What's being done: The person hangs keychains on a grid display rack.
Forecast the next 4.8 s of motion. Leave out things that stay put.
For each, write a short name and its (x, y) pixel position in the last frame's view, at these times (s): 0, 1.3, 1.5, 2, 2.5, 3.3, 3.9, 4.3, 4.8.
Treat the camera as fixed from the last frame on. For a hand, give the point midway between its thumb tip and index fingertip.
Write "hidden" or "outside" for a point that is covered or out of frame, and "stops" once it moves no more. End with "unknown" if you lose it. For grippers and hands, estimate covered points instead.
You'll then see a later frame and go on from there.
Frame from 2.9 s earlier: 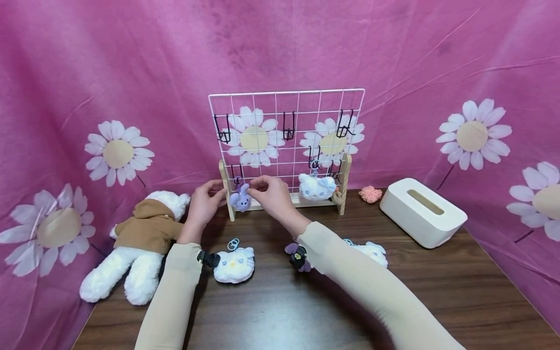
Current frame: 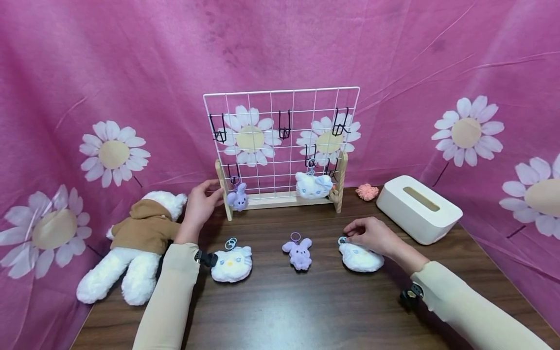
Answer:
white plush cat keychain: (361, 259) (361, 259) (361, 260) (362, 260) (364, 259) (359, 242) (355, 226) (355, 219) (352, 196)
right hand: (352, 240) (351, 244) (351, 242) (356, 235) (362, 229) (367, 216) (365, 208) (364, 198) (360, 171)

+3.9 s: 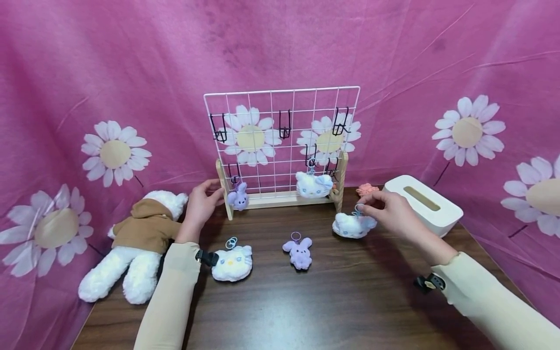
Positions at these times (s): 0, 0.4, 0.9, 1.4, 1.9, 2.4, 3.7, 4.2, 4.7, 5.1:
white plush cat keychain: (353, 226) (354, 218) (351, 196) (352, 176) (348, 162) (342, 163) (338, 158) stops
right hand: (366, 208) (364, 197) (360, 170) (362, 143) (361, 128) (356, 129) (352, 123) (353, 125) (358, 130) (357, 147)

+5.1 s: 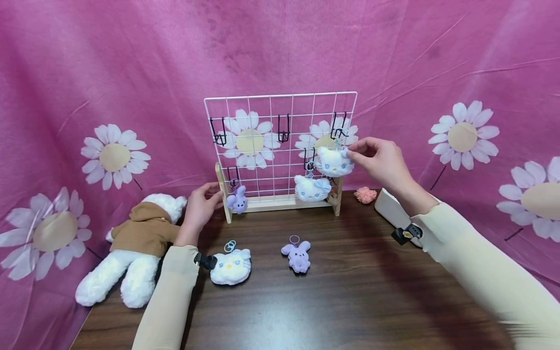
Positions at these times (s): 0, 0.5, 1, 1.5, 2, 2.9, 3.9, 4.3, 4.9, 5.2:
purple plush bunny keychain: (297, 257) (297, 257) (297, 257) (297, 257) (298, 258) (298, 259) (298, 257) (298, 253) (297, 248) (297, 243)
right hand: (354, 151) (342, 179) (323, 209) (310, 228) (300, 238) (300, 241) (301, 235) (301, 232) (301, 227) (301, 224)

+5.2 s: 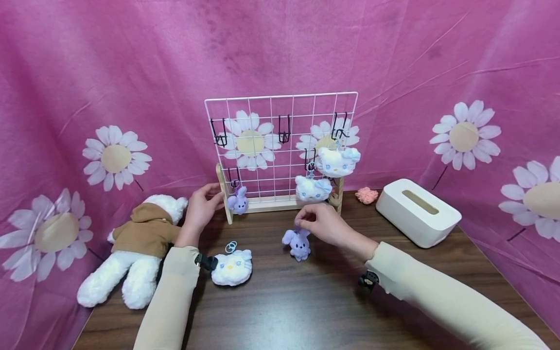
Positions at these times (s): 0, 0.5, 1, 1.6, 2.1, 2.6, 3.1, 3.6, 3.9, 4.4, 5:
purple plush bunny keychain: (298, 244) (296, 227) (295, 206) (291, 177) (289, 165) (288, 165) (287, 162) (284, 158) stops
right hand: (302, 225) (301, 212) (301, 188) (297, 153) (295, 136) (295, 137) (295, 136) (296, 135) (295, 135) (296, 135) (289, 158)

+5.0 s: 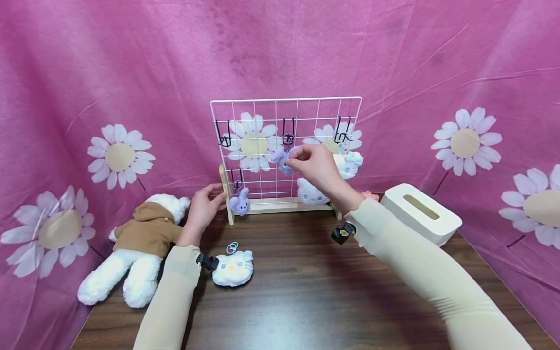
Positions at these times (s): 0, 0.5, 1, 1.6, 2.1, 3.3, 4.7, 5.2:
right hand: (293, 160) (273, 189) (252, 219) (241, 237) (235, 248) (237, 250) (238, 244) (235, 237)

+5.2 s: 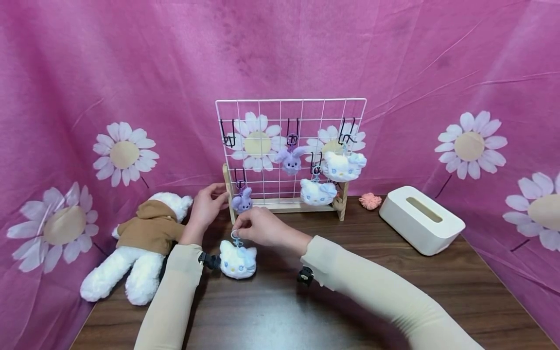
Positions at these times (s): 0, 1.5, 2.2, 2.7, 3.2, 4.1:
white plush cat keychain: (238, 261) (234, 203) (235, 175) (236, 174) (237, 169) (239, 168)
right hand: (237, 236) (230, 174) (230, 143) (232, 141) (235, 138) (238, 137)

